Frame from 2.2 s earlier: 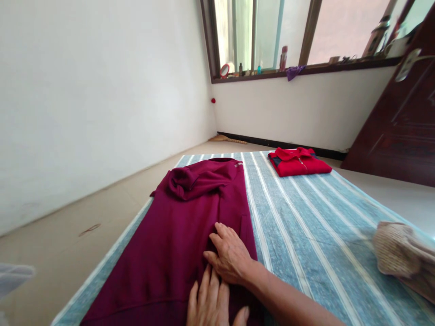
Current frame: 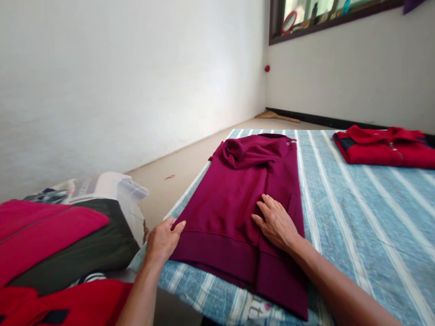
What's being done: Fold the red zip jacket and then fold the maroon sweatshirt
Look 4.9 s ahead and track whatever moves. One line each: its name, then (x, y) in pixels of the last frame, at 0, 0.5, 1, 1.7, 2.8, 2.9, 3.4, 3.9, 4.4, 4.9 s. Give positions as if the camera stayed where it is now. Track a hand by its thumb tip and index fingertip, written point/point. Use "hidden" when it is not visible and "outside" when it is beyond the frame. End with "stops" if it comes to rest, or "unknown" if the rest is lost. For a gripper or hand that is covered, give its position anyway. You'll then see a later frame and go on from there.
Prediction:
maroon sweatshirt: (245, 204) (245, 203) (243, 188) (241, 179) (241, 183) (242, 183) (242, 185) (243, 187) (244, 186) (243, 191)
left hand: (183, 221)/(180, 225) (184, 219)/(180, 226) (211, 198)/(207, 196) (269, 165)/(271, 167) (272, 167)/(268, 167) (272, 166)/(268, 167) (274, 170)/(268, 167) (269, 171)/(266, 164) (254, 170)/(253, 165) (245, 191)/(240, 182)
right hand: (254, 216)/(256, 205) (254, 216)/(256, 206) (250, 214)/(252, 202) (245, 212)/(249, 200) (252, 216)/(249, 208) (253, 216)/(249, 208) (254, 216)/(248, 210) (256, 219)/(248, 212) (254, 216)/(249, 212) (255, 215)/(249, 214)

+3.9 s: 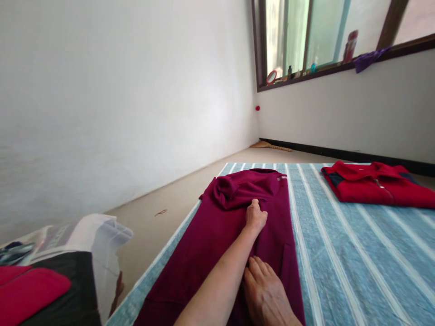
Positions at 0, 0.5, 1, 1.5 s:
left hand: (265, 213)/(261, 205) (248, 214)/(247, 208) (239, 240)/(235, 227) (239, 240)/(235, 227)

